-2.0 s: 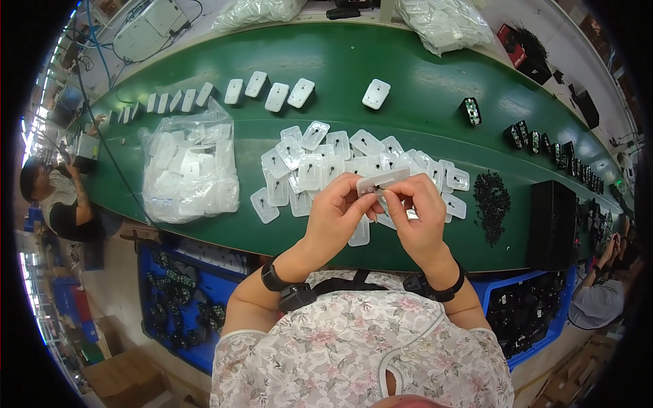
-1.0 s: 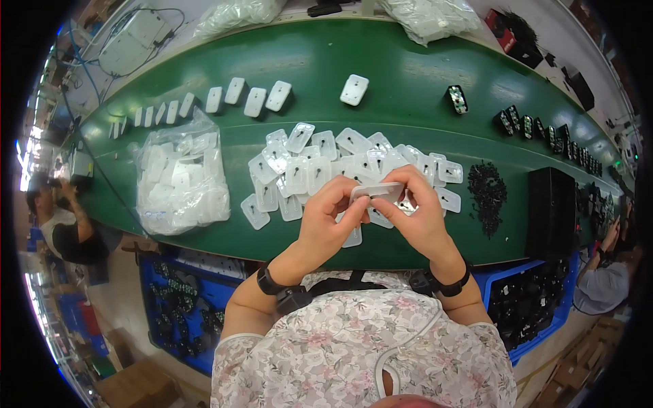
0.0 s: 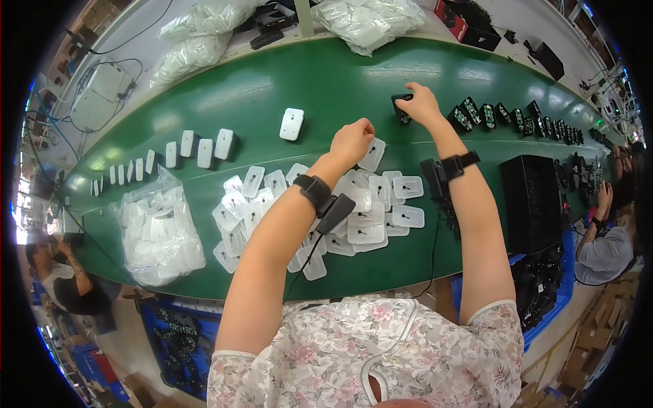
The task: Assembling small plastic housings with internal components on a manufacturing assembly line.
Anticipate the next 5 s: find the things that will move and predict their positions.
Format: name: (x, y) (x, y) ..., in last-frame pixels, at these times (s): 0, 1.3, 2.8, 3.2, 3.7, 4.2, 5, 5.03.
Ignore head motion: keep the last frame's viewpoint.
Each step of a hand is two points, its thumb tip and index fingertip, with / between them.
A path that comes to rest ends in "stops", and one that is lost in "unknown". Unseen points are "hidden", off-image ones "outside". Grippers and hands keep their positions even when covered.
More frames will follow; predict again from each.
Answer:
translucent white plastic cover: (372, 154) (373, 162) (366, 191) (332, 207) (236, 131) (244, 130) (221, 143) (221, 143)
black housing with circuit board: (403, 108) (375, 151) (363, 178) (329, 195) hidden hidden (229, 145) (229, 145)
clear plastic bag of white covers: (161, 232) (161, 232) (161, 232) (161, 232) (161, 232) (161, 232) (155, 245) (153, 246)
left hand: (372, 135)/(369, 131) (333, 163)/(366, 143) (355, 192)/(344, 166) (327, 213)/(313, 195) (230, 131)/(235, 139) (240, 132)/(227, 137) (195, 277)/(179, 267) (197, 278)/(180, 266)
right hand: (399, 100)/(406, 88) (387, 156)/(378, 137) (377, 190)/(367, 158) (342, 203)/(331, 179) (329, 166)/(323, 145) (333, 169)/(323, 170) (160, 181)/(164, 176) (154, 181)/(159, 178)

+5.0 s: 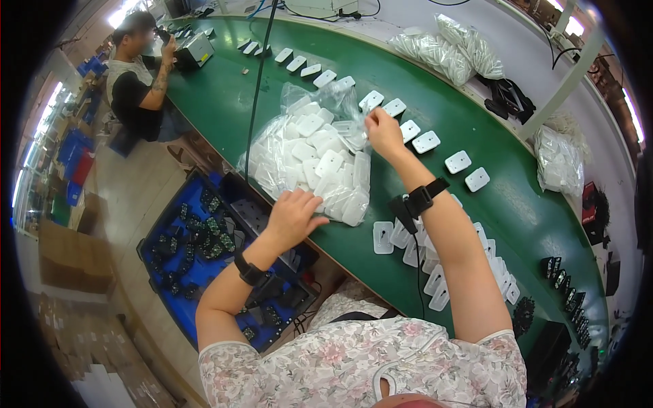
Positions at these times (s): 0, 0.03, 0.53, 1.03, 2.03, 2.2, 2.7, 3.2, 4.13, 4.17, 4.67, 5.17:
translucent white plastic cover: hidden hidden hidden (291, 160) (479, 291) (478, 289) (488, 285) (486, 283) (486, 291) (484, 296) (486, 278) (483, 275)
small black button pin: hidden hidden hidden hidden hidden hidden (496, 291) (487, 285) (501, 284) (498, 283) (505, 269) (478, 279)
left hand: (323, 221)/(319, 200) (324, 223)/(321, 200) (305, 210)/(316, 191) (304, 188)/(304, 170) (479, 289)/(486, 286) (478, 285)/(483, 284) (482, 284)/(494, 279) (479, 287)/(486, 285) (473, 286)/(480, 272) (473, 289)/(481, 273) (482, 279)/(483, 277) (471, 280)/(474, 276)
right hand: (366, 119)/(370, 120) (364, 115)/(368, 116) (383, 138)/(385, 140) (454, 221)/(454, 215) (513, 315)/(517, 316) (519, 313)/(522, 313) (494, 294)/(498, 280) (486, 294)/(492, 289) (502, 288)/(509, 288) (501, 287)/(508, 287) (503, 275)/(506, 274) (483, 286)/(487, 285)

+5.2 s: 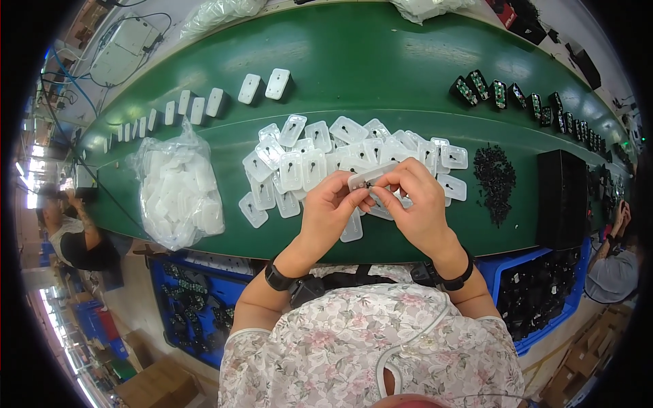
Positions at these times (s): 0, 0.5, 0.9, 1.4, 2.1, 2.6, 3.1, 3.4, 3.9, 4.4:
translucent white plastic cover: (373, 174) (373, 171) (372, 174) (379, 187) (362, 92) (370, 86) (360, 91) hidden hidden hidden
black housing with circuit board: (463, 92) (463, 92) (463, 92) (463, 92) (447, 84) (431, 90) (362, 85) (361, 87) (359, 87) (352, 90)
small black button pin: (367, 186) (366, 180) (366, 183) (364, 135) (360, 93) (371, 91) hidden hidden hidden hidden
left hand: (363, 191)/(366, 183) (364, 187)/(369, 179) (366, 188)/(366, 185) (367, 193)/(371, 194) (358, 78)/(358, 73) (366, 97)/(364, 77) (332, 95)/(355, 76) (327, 99)/(355, 80) (333, 104)/(356, 84) (321, 108)/(351, 84)
right hand: (382, 188)/(386, 184) (376, 183)/(378, 180) (375, 185)/(378, 179) (380, 193)/(386, 180) (437, 93)/(445, 73) (437, 94)/(434, 76) (373, 90)/(367, 76) (372, 90)/(367, 79) (373, 96)/(366, 85) (368, 97)/(360, 88)

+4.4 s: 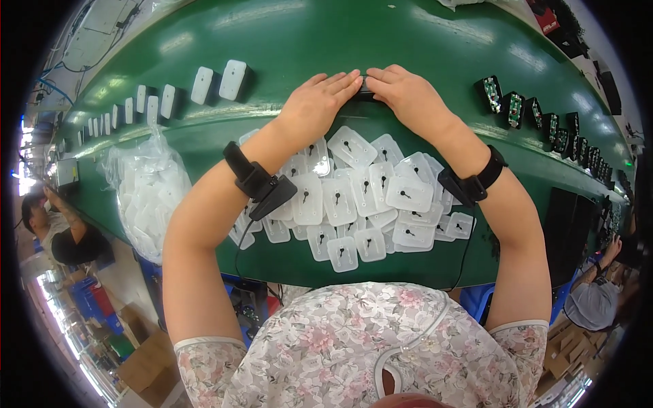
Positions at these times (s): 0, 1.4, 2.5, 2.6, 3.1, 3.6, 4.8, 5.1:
translucent white plastic cover: hidden (333, 52) (278, 57) stops
black housing with circuit board: (363, 90) (336, 62) (288, 64) stops
translucent white plastic cover: hidden (277, 136) (283, 129) (284, 123) (394, 88) (385, 97) (378, 78) (359, 303)
black housing with circuit board: (506, 97) (506, 97) (473, 112) (474, 113) (437, 82) (386, 82) (377, 60) (359, 248)
left hand: (321, 103)/(361, 77) (318, 51)/(316, 55) (292, 132)/(273, 108) (293, 127)/(278, 100) (384, 95)/(396, 68) (340, 86)/(375, 68) (366, 73)/(357, 57) (343, 232)/(337, 195)
right hand: (381, 96)/(373, 84) (386, 53)/(395, 27) (475, 120)/(484, 100) (476, 120)/(484, 100) (443, 95)/(446, 70) (394, 90)/(393, 68) (379, 64)/(376, 47) (369, 257)/(369, 194)

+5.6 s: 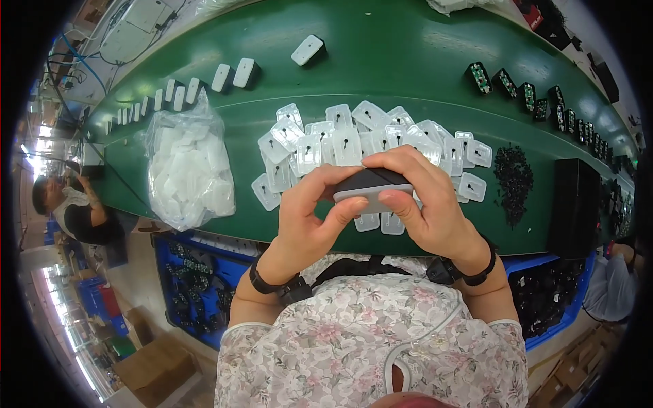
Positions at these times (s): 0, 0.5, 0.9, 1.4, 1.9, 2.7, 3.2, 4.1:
translucent white plastic cover: (307, 50) (307, 50) (307, 50) (307, 50) (299, 53) (366, 129) (362, 163) (300, 210)
black housing with circuit board: (314, 56) (314, 56) (314, 56) (314, 56) (305, 55) (354, 133) (356, 177) (216, 181)
translucent white plastic cover: (373, 197) (365, 173) (359, 151) (369, 64) (352, 56) stops
black housing with circuit board: (371, 182) (363, 160) (358, 140) (356, 93) (354, 63) stops
left hand: (363, 201)/(355, 169) (352, 176)/(350, 168) (346, 156)/(343, 151) (363, 63)/(356, 71) (356, 59)/(330, 51) (352, 144)/(354, 103) (367, 194)/(355, 135) (220, 190)/(205, 165)
right hand: (380, 197)/(374, 162) (378, 146)/(362, 142) (363, 150)/(357, 118) (408, 86)/(412, 65) (430, 98)/(426, 83) (394, 147)/(401, 93) (376, 194)/(375, 154) (309, 207)/(310, 199)

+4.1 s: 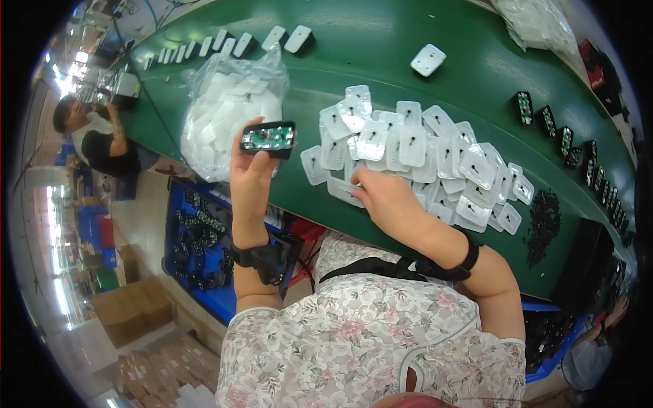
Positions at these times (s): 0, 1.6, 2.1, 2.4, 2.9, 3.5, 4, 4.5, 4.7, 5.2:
translucent white plastic cover: (348, 191) (313, 203) (313, 203) (320, 204) (330, 205) (339, 206) (342, 210) (345, 213) (346, 215) (400, 175)
black housing with circuit board: (267, 139) (286, 167) (293, 174) (298, 190) (292, 206) (295, 215) (289, 221) (305, 213) (326, 214) (394, 183)
left hand: (273, 149)/(260, 120) (319, 194)/(314, 139) (314, 195)/(319, 143) (318, 214)/(328, 167) (308, 196)/(336, 193) (334, 213)/(330, 195) (322, 212)/(337, 195) (328, 220)/(334, 197) (336, 214)/(336, 188) (390, 173)/(389, 154)
right hand: (356, 190)/(359, 183) (329, 173)/(337, 158) (337, 186)/(334, 177) (331, 198)/(322, 163) (343, 206)/(324, 176) (370, 212)/(367, 185) (359, 216)/(348, 198) (356, 215)/(344, 197) (351, 204)/(346, 190) (409, 175)/(410, 145)

